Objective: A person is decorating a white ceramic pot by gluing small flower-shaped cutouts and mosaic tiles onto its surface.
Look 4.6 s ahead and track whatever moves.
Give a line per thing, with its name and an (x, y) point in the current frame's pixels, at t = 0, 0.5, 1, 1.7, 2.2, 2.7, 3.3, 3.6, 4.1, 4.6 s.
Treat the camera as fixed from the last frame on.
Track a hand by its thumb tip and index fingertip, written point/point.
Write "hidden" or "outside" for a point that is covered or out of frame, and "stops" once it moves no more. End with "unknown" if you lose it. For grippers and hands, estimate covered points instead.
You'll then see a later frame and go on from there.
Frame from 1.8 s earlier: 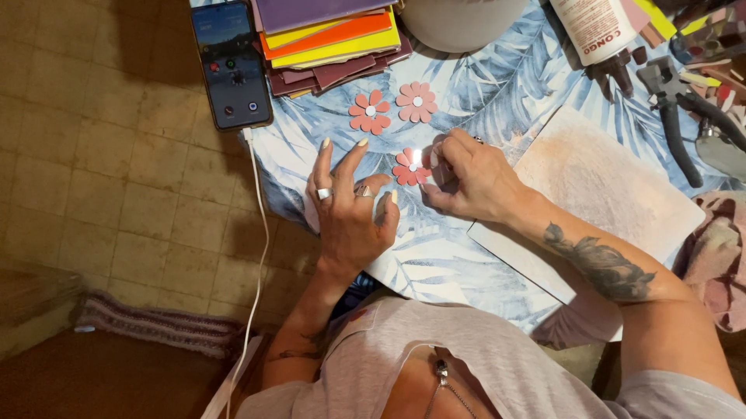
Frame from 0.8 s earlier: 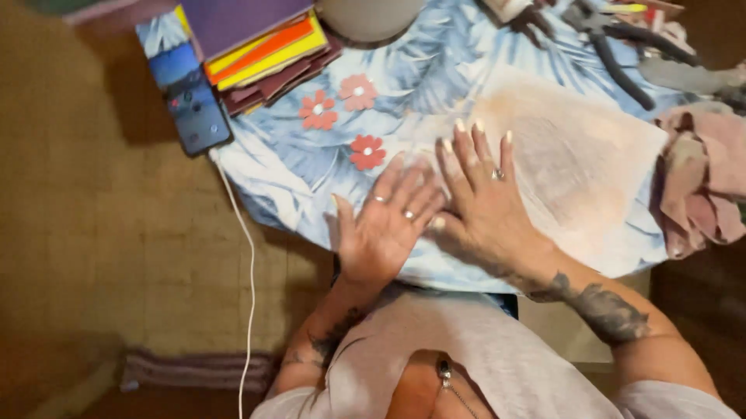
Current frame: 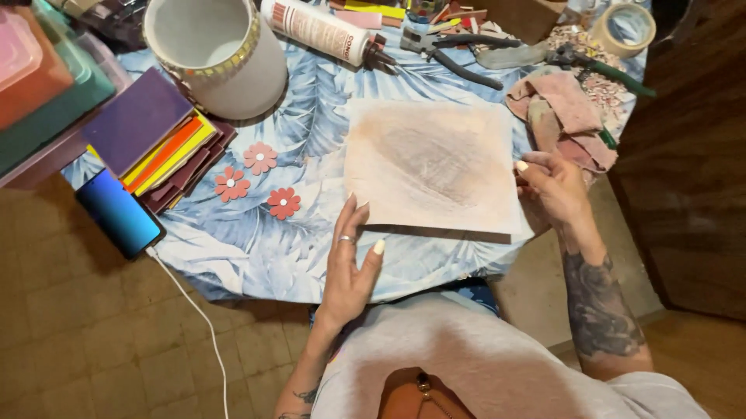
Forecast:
worn white sandpaper sheet: (430, 165) (456, 154) (500, 127) (646, 36) stops
pink cloth rag: (564, 119) (564, 119) (564, 119) (550, 110) (544, 120) (572, 115) (591, 98) (618, 96) (395, 254) (333, 202)
left hand: (380, 246)/(366, 205) (357, 248)/(347, 211) (344, 250)/(341, 219) (339, 252)/(340, 229) (317, 252)/(321, 233) (328, 249)/(331, 231) (338, 248)/(340, 228) (334, 248)/(336, 228) (279, 255)/(278, 239) (243, 266)/(244, 250)
right hand: (521, 167)/(528, 155) (536, 178)/(537, 156) unknown

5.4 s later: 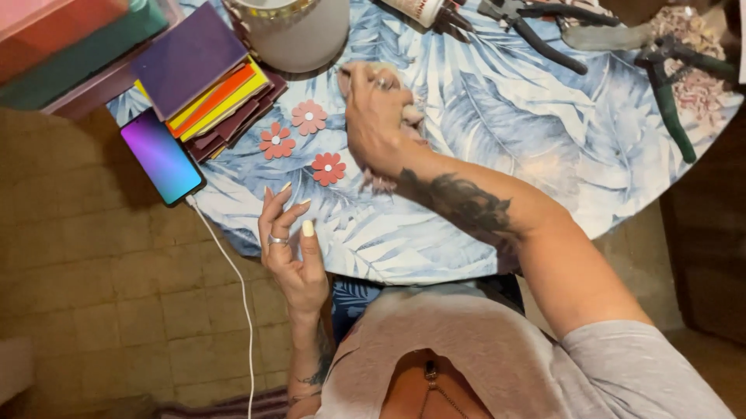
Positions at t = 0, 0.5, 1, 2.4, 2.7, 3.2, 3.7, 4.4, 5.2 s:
pink cloth rag: (402, 122) (529, 137) (512, 145) (642, 136) stops
white ceramic pot with flowers: (291, 27) (291, 27) (291, 27) (291, 27) (291, 27) outside outside (447, 172) (460, 209)
left hand: (304, 228)/(306, 206) (339, 225)/(344, 205) (339, 237)/(342, 216) (656, 224)/(700, 142) (517, 216)/(512, 156) (379, 259)/(392, 227) (328, 249)/(342, 215) (355, 203)/(402, 174) (372, 260)/(429, 207)
right hand: (359, 120)/(370, 96) (542, 135)/(527, 73) (505, 148)/(486, 125) (629, 130)/(607, 82) (505, 36)/(451, 17) (228, 2)/(275, 14) outside (525, 160)/(528, 172) (584, 134)/(524, 174)

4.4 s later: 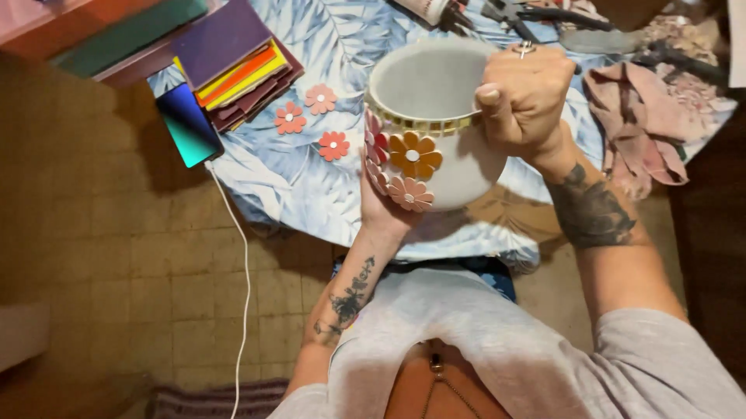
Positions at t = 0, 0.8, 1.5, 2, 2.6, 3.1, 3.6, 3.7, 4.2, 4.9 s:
white ceramic pot with flowers: (436, 126) (447, 164) (439, 166) (435, 167) (426, 166) (428, 168) (433, 164) (432, 162) (430, 157) (421, 151)
left hand: (354, 158)/(400, 139) (362, 198)/(420, 164) (354, 196)/(406, 164) (344, 191)/(402, 161) (339, 186)/(400, 162) (343, 184)/(393, 169) (382, 211)/(402, 185) (391, 220)/(403, 178) (416, 228)/(396, 172) (424, 226)/(355, 143)
right hand: (489, 86)/(502, 116) (557, 88)/(508, 136) (543, 86)/(500, 137) (528, 85)/(494, 133) (499, 76)/(480, 128) (499, 82)/(479, 131) (505, 69)/(486, 122) (502, 68)/(485, 121) (493, 66)/(478, 119) (483, 73)/(469, 123)

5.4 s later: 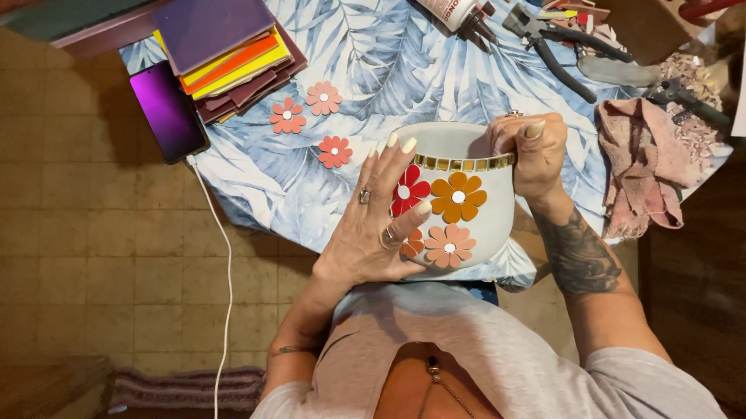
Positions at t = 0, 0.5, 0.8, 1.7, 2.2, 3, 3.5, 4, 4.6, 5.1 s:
white ceramic pot with flowers: (450, 196) (447, 194) (444, 194) (439, 199) (439, 196) (431, 195) (430, 195) (432, 196) (433, 199) (443, 228)
white glue bottle with brown nozzle: (451, 12) (451, 12) (451, 12) (451, 12) (502, 40) (652, 123) (622, 108) (545, 126) (547, 128) (560, 182)
left hand: (453, 271)/(439, 213) (446, 257)/(446, 194) (434, 253)/(429, 176) (431, 257)/(401, 188) (432, 254)/(397, 183) (416, 247)/(386, 177) (414, 252)/(390, 176) (411, 254)/(392, 173) (421, 257)/(393, 183) (441, 322)/(427, 312)
right hand: (536, 121)/(503, 165) (532, 118)/(498, 164) (521, 114)/(492, 154) (495, 10)/(490, 46) unknown

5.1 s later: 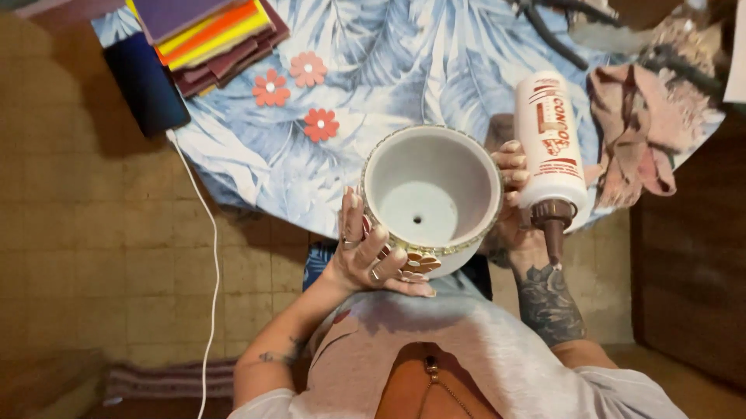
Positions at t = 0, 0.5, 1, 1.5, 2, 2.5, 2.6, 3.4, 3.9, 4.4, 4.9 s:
white ceramic pot with flowers: (431, 198) (435, 225) (433, 231) stops
white glue bottle with brown nozzle: (550, 149) (557, 180) (581, 96) (575, 79) (540, 73) (468, 54) (474, 60) (463, 72) (457, 73) (459, 80) (448, 91)
left hand: (431, 292)/(414, 277) (411, 299)/(423, 304) (510, 146)/(510, 107) (526, 119)/(499, 120) (497, 134)/(476, 162) (497, 122)/(514, 104) (488, 113)/(502, 95) (490, 118)/(495, 101) (482, 116)/(480, 105) (479, 118)/(493, 106) (486, 133)/(480, 116)
right hand: (544, 152)/(517, 136) (578, 181)/(538, 163) (612, 92)/(564, 74) (594, 80)/(560, 67) (559, 62)/(516, 69) (497, 52)/(471, 74) (516, 58)/(502, 55) (491, 114)/(492, 115) (485, 115)/(485, 117) outside (486, 136)/(503, 117)

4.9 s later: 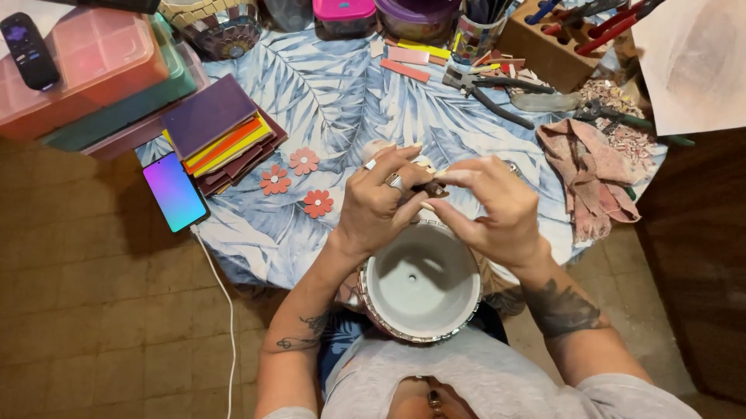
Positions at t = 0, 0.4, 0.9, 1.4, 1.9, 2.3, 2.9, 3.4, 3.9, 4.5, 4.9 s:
white glue bottle with brown nozzle: (399, 166) (383, 166) (386, 165) (386, 167) (385, 168) (385, 169) (383, 170) (397, 159) stops
left hand: (437, 193)/(429, 181) (426, 182)/(419, 185) (443, 174)/(446, 162) (440, 173)/(449, 165) (438, 177)/(445, 169) (432, 177)/(444, 169) (436, 181)/(444, 172) (443, 183)/(444, 177) (433, 191)/(434, 186) (436, 198)/(437, 189) (432, 199)/(432, 188)
right hand: (431, 195)/(439, 180) (433, 195)/(437, 186) (459, 178)/(458, 178) (465, 181)/(464, 181) (460, 181)/(461, 179) (459, 180)/(461, 177) (454, 182)/(462, 185) (471, 185)/(465, 183) (444, 192)/(446, 194) (451, 192)/(454, 189) (619, 177)/(616, 173)

